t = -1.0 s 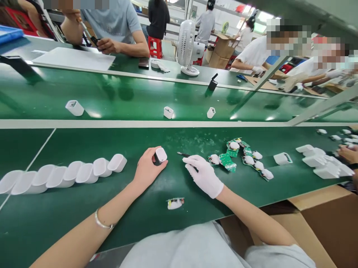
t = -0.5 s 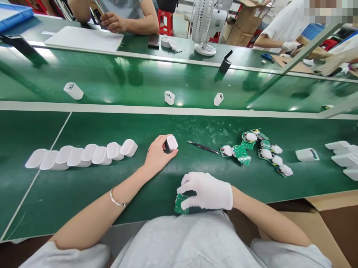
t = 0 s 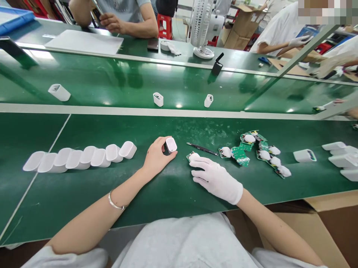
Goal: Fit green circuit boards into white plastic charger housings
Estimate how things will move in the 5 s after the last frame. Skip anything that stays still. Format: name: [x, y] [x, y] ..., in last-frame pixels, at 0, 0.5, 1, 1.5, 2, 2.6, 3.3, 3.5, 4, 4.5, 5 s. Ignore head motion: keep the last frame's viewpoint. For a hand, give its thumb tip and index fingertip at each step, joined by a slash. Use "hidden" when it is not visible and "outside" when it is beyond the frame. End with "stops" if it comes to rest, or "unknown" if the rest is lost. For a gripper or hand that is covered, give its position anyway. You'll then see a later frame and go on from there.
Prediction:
white plastic charger housing: [170, 145] [175, 148] [172, 154] [176, 150] [176, 152] [182, 156] [180, 151] stops
green circuit board with white pad: [193, 158] [191, 153] [181, 151] [184, 153] [182, 153] [183, 157] [180, 152] stops
black tweezers: [202, 149] [202, 149] [202, 149] [202, 149] [202, 149] [202, 149] [195, 144] [194, 144] [194, 144] [197, 145] [198, 145]
left hand: [174, 152]/[173, 139] [178, 155]/[177, 140] [176, 156]/[178, 148] [176, 156]/[181, 141] [176, 156]/[182, 143] [185, 163]/[188, 148] [180, 157]/[180, 137] stops
right hand: [196, 176]/[194, 178] [190, 159]/[194, 150] [180, 160]/[183, 149] [187, 163]/[188, 149] [185, 160]/[181, 153] [183, 156]/[178, 141] [197, 143]/[191, 140] [200, 144]/[192, 142] [198, 143]/[190, 142] [197, 145]/[187, 144] [202, 146]/[188, 145]

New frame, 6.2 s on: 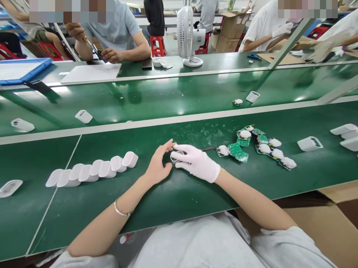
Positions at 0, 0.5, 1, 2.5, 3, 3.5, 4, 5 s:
white plastic charger housing: [176, 156] [188, 149] [188, 142] [57, 120] stops
white plastic charger housing: [130, 159] [124, 160] hidden [167, 154] [163, 154] [165, 158] [167, 161] [167, 154]
green circuit board with white pad: [238, 102] [238, 102] [238, 102] hidden [153, 157] [163, 158] [163, 161] [163, 155]
black tweezers: [208, 149] [208, 149] [208, 149] [208, 149] [208, 149] [208, 149] [208, 149] [200, 154]
left hand: [168, 163]/[173, 140] [147, 156]/[146, 144] [162, 156]/[166, 150] [173, 158]/[166, 144] [172, 158]/[165, 153] [167, 156]/[168, 150] [166, 157]/[170, 153] [176, 160]/[172, 147]
right hand: [178, 159]/[172, 156] [189, 142]/[184, 143] [191, 145]/[184, 147] unknown

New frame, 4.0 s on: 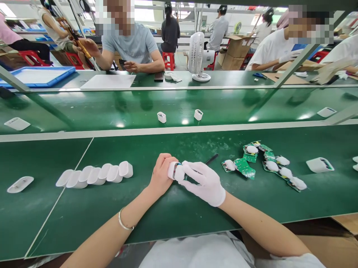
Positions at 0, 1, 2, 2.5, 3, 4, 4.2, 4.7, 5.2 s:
green circuit board with white pad: [180, 173] [174, 164] [179, 168] stops
black tweezers: [208, 162] [205, 166] [192, 161] stops
left hand: [173, 166]/[177, 163] [182, 170]/[179, 157] [182, 173]/[185, 163] stops
right hand: [182, 178]/[176, 170] [206, 166]/[203, 165] [197, 160]/[187, 162] [194, 162]/[185, 163] [194, 160]/[187, 161] [197, 159]/[189, 162] [197, 159]/[188, 161] [196, 160]/[187, 162] [194, 161]/[185, 164]

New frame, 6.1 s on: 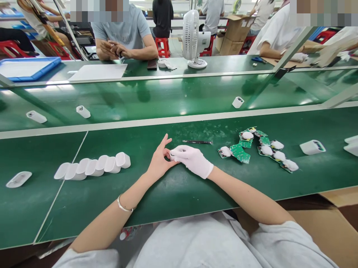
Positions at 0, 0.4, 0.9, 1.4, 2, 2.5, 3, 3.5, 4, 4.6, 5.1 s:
white plastic charger housing: [174, 155] [189, 145] [181, 154] [188, 145] [181, 112] [145, 104] stops
white plastic charger housing: [123, 160] [123, 160] [123, 160] [117, 159] [171, 154] [171, 153] [173, 154] [170, 155] [167, 150] [175, 158] [174, 158]
green circuit board with white pad: [251, 130] [251, 130] [251, 130] [251, 130] [251, 130] [251, 130] [249, 125] [204, 123] [182, 152] [185, 157] [181, 157]
left hand: [179, 160]/[168, 134] [173, 151]/[174, 142] [167, 150]/[171, 144] [127, 159]/[131, 161] [177, 158]/[177, 142] [176, 156]/[172, 137] [176, 157]/[172, 141] [172, 158]/[167, 142] [172, 156]/[169, 143] [179, 165]/[179, 148] [178, 163]/[180, 150]
right hand: [176, 156]/[171, 156] [190, 140]/[186, 141] [187, 154]/[180, 152] [191, 138]/[188, 139] [181, 111]/[179, 110] [209, 105]/[209, 109] [245, 127]/[240, 119] [205, 128]/[208, 127] [185, 160]/[179, 147] [188, 163]/[185, 154] [186, 162]/[179, 157]

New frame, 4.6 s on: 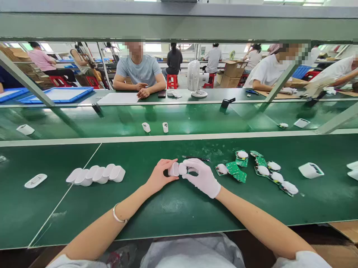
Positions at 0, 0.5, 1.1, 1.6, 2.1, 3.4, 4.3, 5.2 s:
white plastic charger housing: [174, 170] [173, 169] [177, 173] [179, 177] [175, 171] [175, 171] [176, 171] [185, 165]
green circuit board with white pad: [183, 169] [179, 169] [179, 174] [180, 179] [176, 171] [177, 171] [177, 171] hidden
black tweezers: [197, 158] [197, 158] [197, 158] [195, 158] [194, 160] [190, 165] [191, 166] hidden
left hand: [178, 177]/[179, 161] [176, 175]/[180, 163] [180, 181]/[182, 167] [177, 181]/[185, 173] [176, 176]/[180, 165] [178, 177]/[180, 169] [178, 177]/[180, 171] [177, 175]/[178, 158]
right hand: [185, 175]/[183, 165] [184, 174]/[177, 169] [180, 168]/[178, 158] [197, 159]/[197, 159] [194, 159]/[194, 159] [192, 164]/[183, 164] [192, 165]/[185, 166] [187, 160]/[182, 160]

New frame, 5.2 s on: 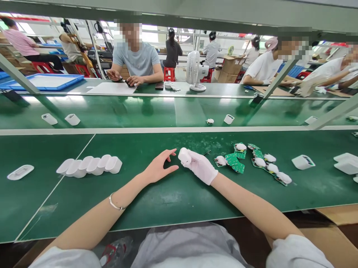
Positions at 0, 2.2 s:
white plastic charger housing: [185, 156] [197, 118]
white plastic charger housing: [113, 165] [131, 154]
left hand: [176, 166]/[177, 150] [126, 157]/[138, 147]
right hand: [187, 151]/[182, 151] [171, 125]/[174, 123]

